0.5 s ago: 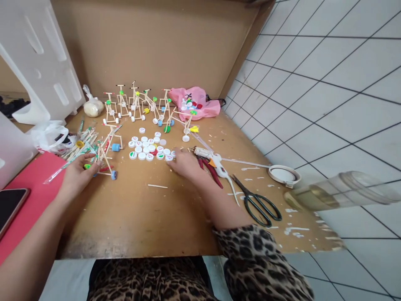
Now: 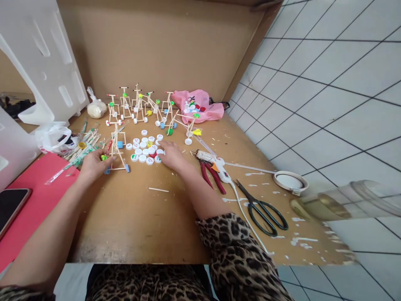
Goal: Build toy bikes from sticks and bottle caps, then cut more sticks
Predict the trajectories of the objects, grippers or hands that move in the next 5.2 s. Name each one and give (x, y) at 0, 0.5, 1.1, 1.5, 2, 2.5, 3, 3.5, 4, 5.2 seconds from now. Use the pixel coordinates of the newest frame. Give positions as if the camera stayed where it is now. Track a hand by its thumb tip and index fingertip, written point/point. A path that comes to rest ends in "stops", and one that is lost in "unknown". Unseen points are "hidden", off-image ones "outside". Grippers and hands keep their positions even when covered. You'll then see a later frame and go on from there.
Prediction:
small green plastic seat piece: (104, 157) (93, 156) (144, 167) (144, 166) (143, 163) (145, 163) (142, 157) (144, 160) (144, 162) (146, 157)
bunch of mostly white bottle caps: (147, 150) (147, 149) (148, 148) (146, 148) (143, 142) stops
left hand: (115, 156)/(110, 157) (107, 150)/(102, 148) (150, 167)/(146, 163) (148, 166)/(147, 162) (145, 162)/(143, 162) (143, 159)/(143, 161) (139, 155)/(141, 158) (141, 158)/(141, 161) (142, 161)/(142, 162) (144, 162)/(142, 156)
right hand: (159, 153)/(156, 143) (160, 148)/(156, 141) (165, 159)/(160, 157) (160, 164)/(155, 162) (142, 169)/(137, 163) (144, 166)/(137, 163) (141, 158)/(140, 158) (141, 163)/(140, 160) (140, 166)/(140, 161) (144, 160)/(143, 157)

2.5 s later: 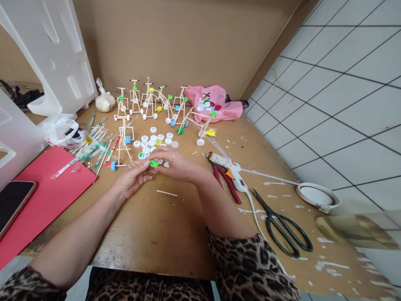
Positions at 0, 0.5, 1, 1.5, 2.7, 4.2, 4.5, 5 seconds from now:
small green plastic seat piece: (154, 164) (151, 158) (152, 161) (153, 163) (155, 159) (151, 162) (157, 155) (163, 146)
left hand: (152, 161)/(152, 162) (148, 156)/(149, 159) (150, 159)/(150, 162) (150, 162)/(150, 163) (153, 164)/(151, 157) (156, 164)/(153, 164) (135, 149)/(136, 153) (121, 145)/(121, 142)
right hand: (152, 168)/(145, 164) (149, 159)/(148, 159) (150, 164)/(148, 161) (148, 167)/(148, 162) (153, 161)/(152, 158) (148, 165)/(146, 160) (154, 156)/(150, 150) (162, 149)/(160, 143)

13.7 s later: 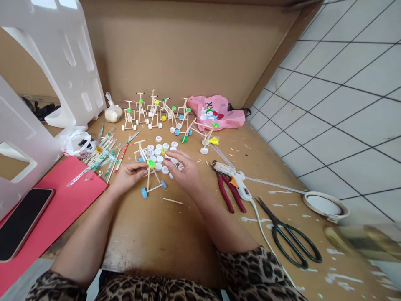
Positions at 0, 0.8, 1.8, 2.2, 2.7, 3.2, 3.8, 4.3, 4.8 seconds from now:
left hand: (150, 171)/(151, 167) (152, 184)/(145, 160) (149, 169)/(141, 155) (140, 157)/(141, 162) (147, 161)/(142, 162) (150, 161)/(148, 157) (153, 161)/(152, 160) (157, 161)/(151, 160) (157, 161)/(152, 161)
right hand: (164, 160)/(161, 155) (159, 169)/(150, 160) (158, 169)/(153, 157) (154, 169)/(152, 148) (151, 171)/(147, 153) (151, 170)/(147, 157) (152, 170)/(154, 163) (154, 171)/(152, 163) (152, 169)/(150, 162)

